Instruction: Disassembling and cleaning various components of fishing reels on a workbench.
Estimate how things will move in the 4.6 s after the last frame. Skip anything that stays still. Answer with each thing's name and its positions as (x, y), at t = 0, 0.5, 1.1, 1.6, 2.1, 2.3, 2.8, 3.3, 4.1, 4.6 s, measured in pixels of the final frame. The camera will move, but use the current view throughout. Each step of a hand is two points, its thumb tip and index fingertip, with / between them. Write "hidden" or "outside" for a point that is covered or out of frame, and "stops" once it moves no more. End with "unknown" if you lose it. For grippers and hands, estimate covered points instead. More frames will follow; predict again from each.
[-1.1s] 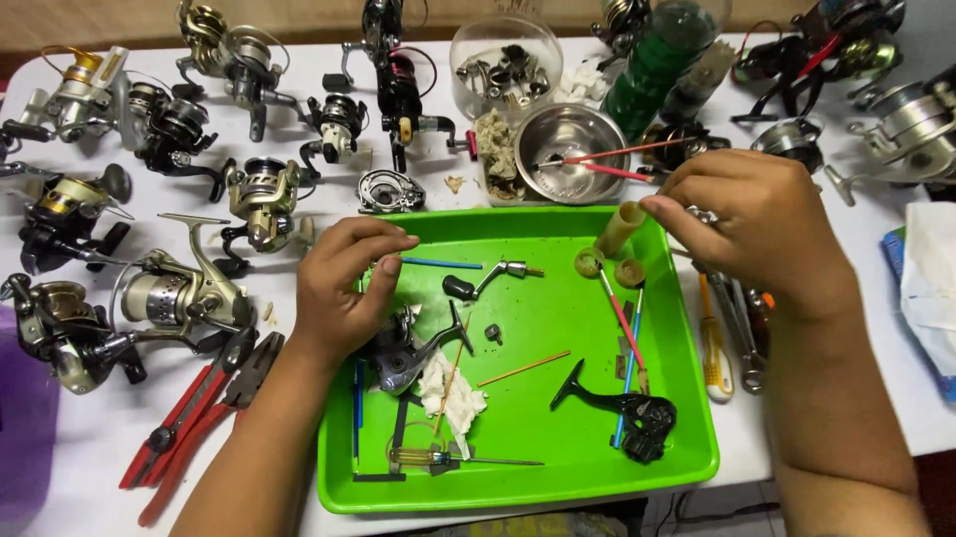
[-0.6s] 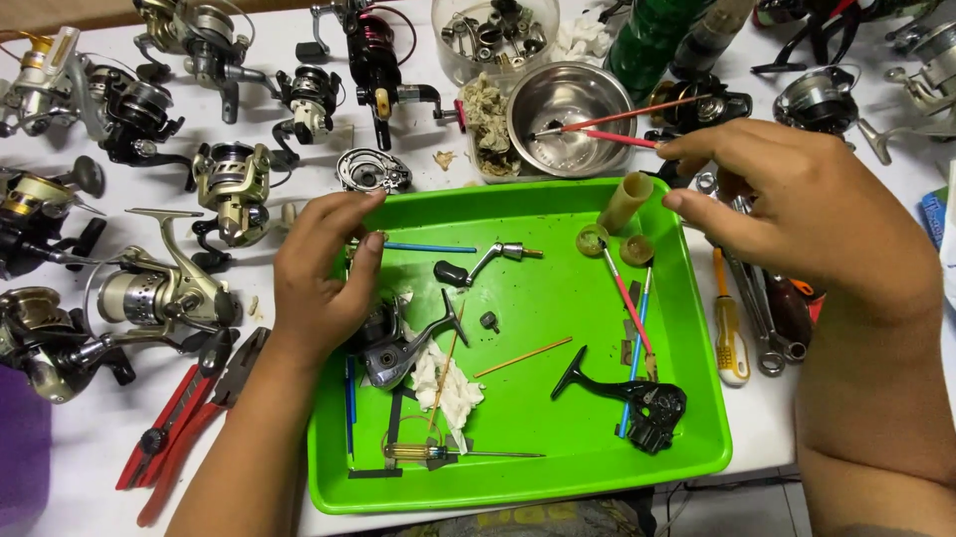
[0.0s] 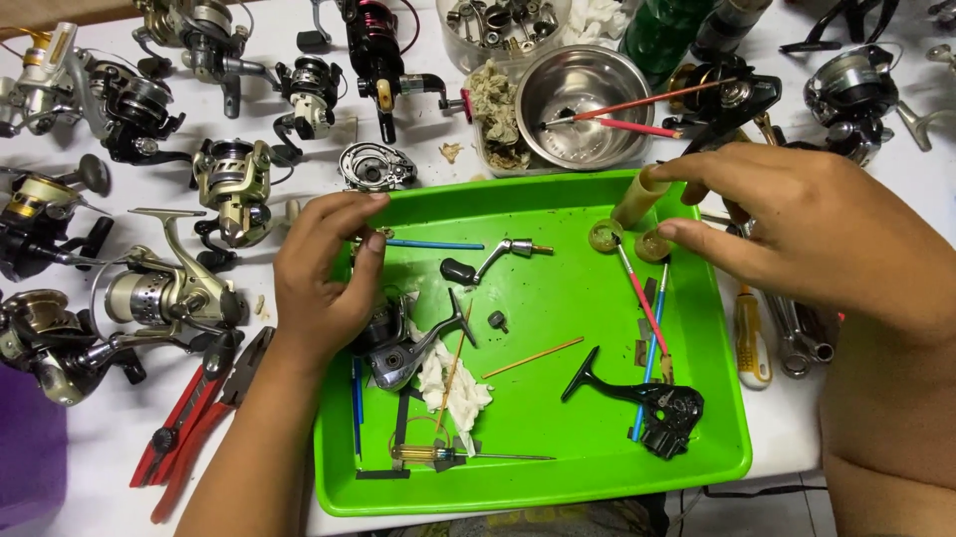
left hand: (378, 234)/(382, 202) (379, 237)/(384, 208) (392, 252)/(409, 224) (394, 250)/(406, 220) (403, 252)/(404, 223) (405, 256)/(405, 228) (406, 253)/(407, 227) (408, 255)/(410, 229) (372, 250)/(411, 245) (417, 198)/(439, 166)
right hand: (672, 234)/(654, 172) (689, 213)/(651, 185) (698, 203)/(690, 167) (738, 189)/(741, 145) (748, 190)/(742, 140) (748, 183)/(745, 138) (782, 191)/(787, 139) (825, 170)/(831, 121) (652, 162)/(651, 163) (635, 179)/(604, 145)

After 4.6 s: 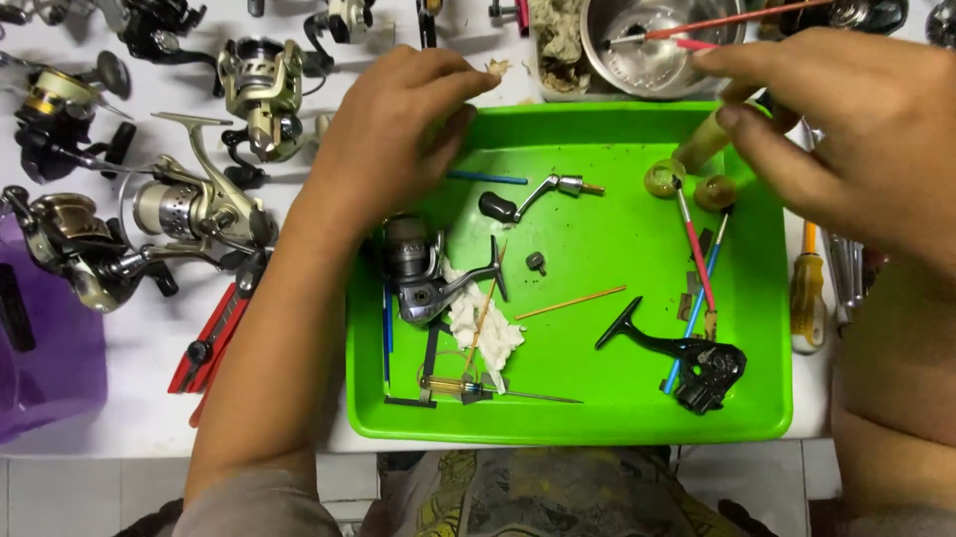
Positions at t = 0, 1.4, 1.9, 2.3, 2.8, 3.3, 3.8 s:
left hand: (463, 120)/(492, 83) (527, 112)/(561, 80) (550, 114)/(543, 116) (549, 109)/(544, 116) (539, 111)/(549, 114) (534, 110)/(548, 113) (530, 95)/(550, 68)
right hand: (728, 107)/(697, 63) (916, 16)/(901, 27) unknown

